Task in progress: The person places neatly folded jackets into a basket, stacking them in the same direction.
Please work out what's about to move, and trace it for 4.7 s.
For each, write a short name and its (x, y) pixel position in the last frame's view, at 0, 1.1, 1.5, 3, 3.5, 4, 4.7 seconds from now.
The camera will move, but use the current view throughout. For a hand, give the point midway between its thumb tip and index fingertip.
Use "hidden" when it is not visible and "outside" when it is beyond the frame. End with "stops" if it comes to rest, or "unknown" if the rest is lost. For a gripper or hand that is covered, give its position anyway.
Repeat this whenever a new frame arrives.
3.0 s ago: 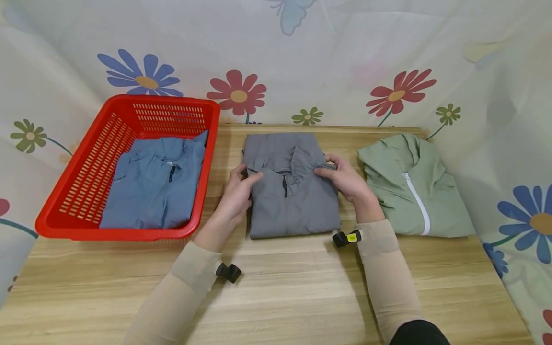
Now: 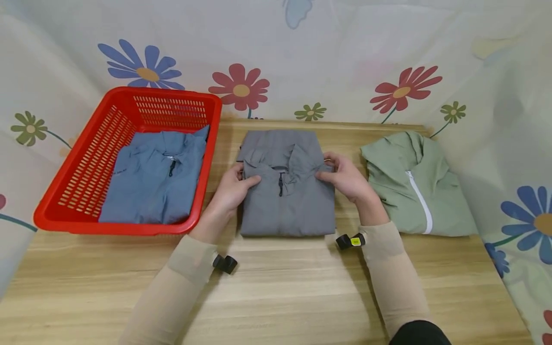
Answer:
gray folded jacket: (286, 186) (266, 185) (246, 178) (178, 149) (124, 131) (113, 143) (135, 168)
left hand: (253, 170) (224, 156) (202, 147) (99, 109) (32, 84) (45, 100) (84, 138)
right hand: (309, 167) (297, 159) (280, 151) (225, 114) (186, 102) (165, 125) (192, 143)

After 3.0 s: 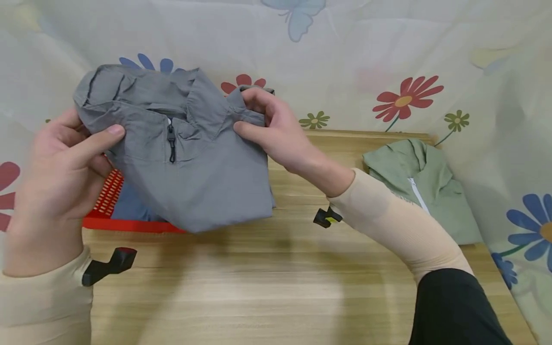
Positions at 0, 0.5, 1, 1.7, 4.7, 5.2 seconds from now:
gray folded jacket: (186, 150) (139, 134) (129, 146) (148, 169) (162, 172) (164, 172)
left hand: (118, 114) (62, 92) (72, 106) (103, 142) (140, 140) (178, 136)
right hand: (229, 119) (194, 108) (175, 130) (200, 147) (202, 169) (257, 182)

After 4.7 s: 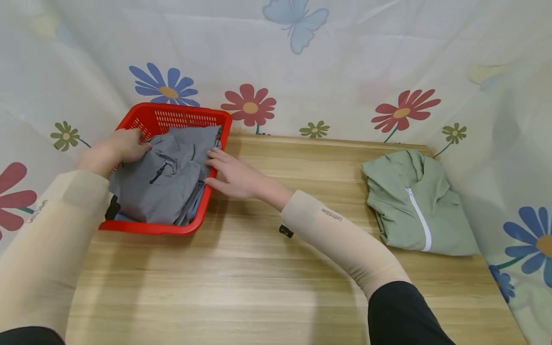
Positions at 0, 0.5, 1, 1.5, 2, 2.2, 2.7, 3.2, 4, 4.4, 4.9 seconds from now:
green folded jacket with white zipper: (418, 204) (418, 204) (418, 204) (409, 201) (407, 200) (400, 200) (367, 204) (333, 210) (315, 217) stops
left hand: (145, 143) (182, 141) (226, 171) (252, 203) (265, 218) (268, 218) (273, 217) (277, 203) (269, 200) (271, 197) (271, 196)
right hand: (204, 173) (256, 187) (313, 183) (410, 161) (423, 183) (414, 183) (383, 177) (356, 190) (335, 200) stops

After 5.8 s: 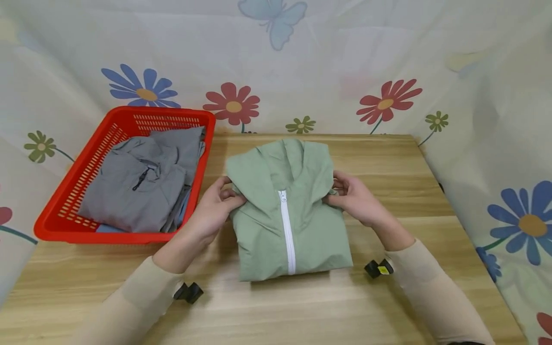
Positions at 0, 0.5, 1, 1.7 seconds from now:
green folded jacket with white zipper: (288, 209) (265, 199) (233, 185) (186, 174)
left hand: (240, 187) (217, 172) (185, 156) (143, 144)
right hand: (315, 185) (298, 175) (273, 164) (231, 156)

